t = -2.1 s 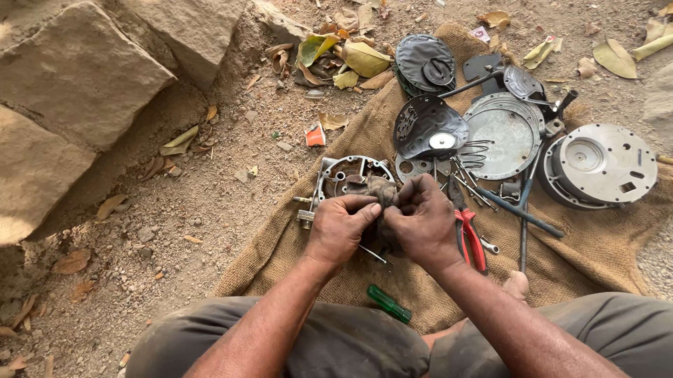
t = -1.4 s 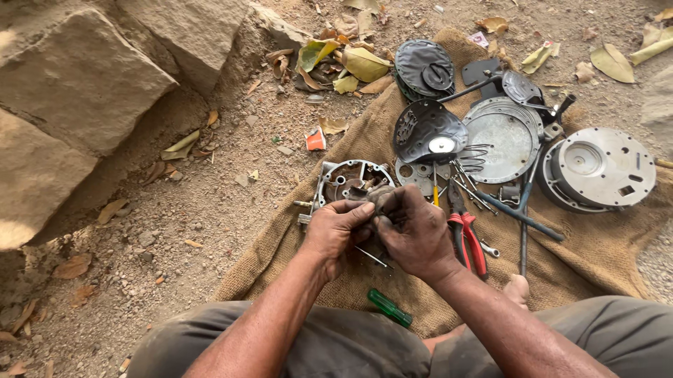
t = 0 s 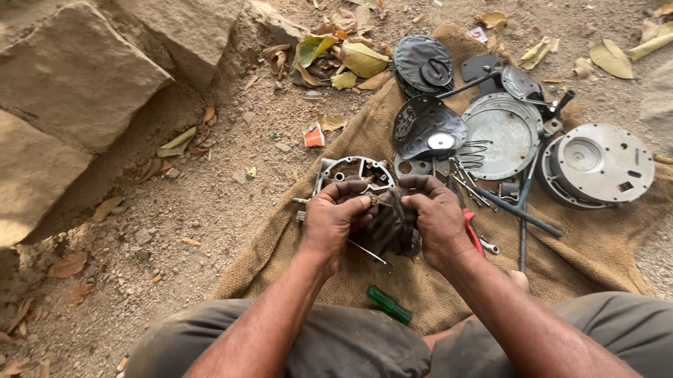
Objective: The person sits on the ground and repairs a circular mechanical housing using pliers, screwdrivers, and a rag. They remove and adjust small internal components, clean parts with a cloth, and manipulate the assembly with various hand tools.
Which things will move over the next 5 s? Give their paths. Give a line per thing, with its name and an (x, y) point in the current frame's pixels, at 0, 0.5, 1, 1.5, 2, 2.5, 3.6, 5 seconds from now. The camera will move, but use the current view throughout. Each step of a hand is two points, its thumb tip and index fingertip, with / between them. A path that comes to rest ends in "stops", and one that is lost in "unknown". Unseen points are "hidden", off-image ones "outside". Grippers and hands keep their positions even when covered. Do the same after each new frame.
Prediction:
dark dirty rag: (391, 220) (386, 222) (385, 221) (384, 212) (382, 208) (390, 225) (375, 201) (401, 209)
left hand: (367, 200)/(365, 186) (371, 201)/(363, 194) (362, 200)/(354, 191) (372, 201)/(366, 193) (377, 206)/(378, 206) (383, 213)/(382, 201) (378, 205)/(381, 208) (359, 187)/(362, 187)
right hand: (406, 198)/(403, 183) (386, 207)/(385, 189) (390, 203)/(395, 186) (383, 209)/(390, 191) (388, 208)/(396, 192) (396, 209)/(405, 191) (391, 206)/(396, 199) (402, 188)/(401, 173)

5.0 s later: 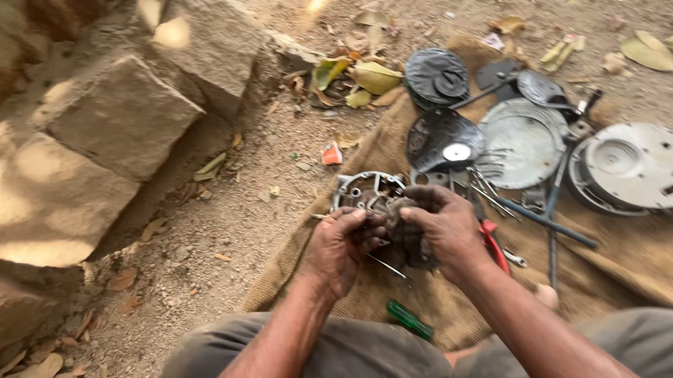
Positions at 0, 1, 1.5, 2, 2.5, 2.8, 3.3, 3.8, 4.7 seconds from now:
dark dirty rag: (406, 231) (398, 227) (398, 250) (401, 250) (400, 252) (392, 257) (393, 269) (407, 266) (425, 267)
small metal ring fitting: hidden (368, 208) (375, 215) (381, 226) (380, 224) (378, 227) (379, 232) hidden hidden
left hand: (359, 212)/(363, 211) (358, 212)/(361, 202) (366, 216)/(371, 206) (377, 226)/(383, 218) (377, 227)/(371, 219) (374, 226)/(367, 220) (369, 228)/(362, 217) (373, 264)/(369, 258) (410, 291)/(406, 266)
right hand: (405, 210)/(405, 195) (414, 215)/(408, 209) (394, 213)/(385, 207) (394, 221)/(391, 204) (391, 225)/(393, 205) (383, 235)/(387, 215) (380, 243)/(371, 225) (394, 214)/(390, 194) (423, 193)/(417, 187)

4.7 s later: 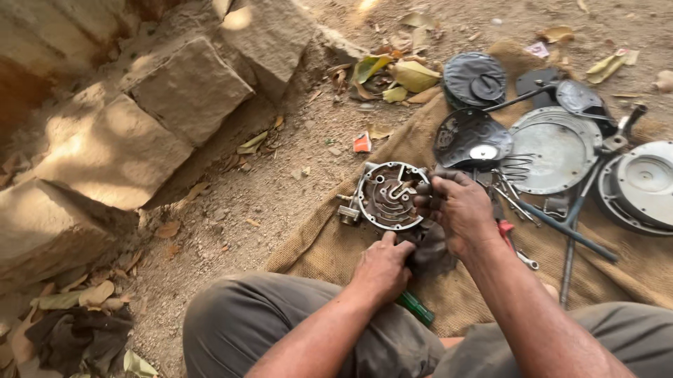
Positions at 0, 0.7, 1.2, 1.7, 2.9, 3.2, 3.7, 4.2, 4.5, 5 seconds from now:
dark dirty rag: (427, 250) (365, 200) (374, 208) (375, 206) (357, 200) (363, 200) (361, 200) (362, 201) (368, 204) (369, 206)
left hand: (409, 268)/(410, 247) (361, 198)/(356, 190) (382, 213)/(375, 211) (381, 215)/(373, 204) (357, 192)/(349, 191) (358, 192)/(357, 194) (358, 192)/(357, 193) (358, 192)/(357, 193) (370, 202)/(370, 197) (373, 211)/(373, 202)
right hand: (434, 179)/(429, 174) (419, 180)/(387, 199) (402, 190)/(372, 206) (403, 187)/(368, 199) (385, 208)/(381, 207) (400, 201)/(391, 194) (391, 209)/(385, 198) (387, 209)/(386, 198) (386, 211)/(386, 202) (386, 211)/(387, 205)

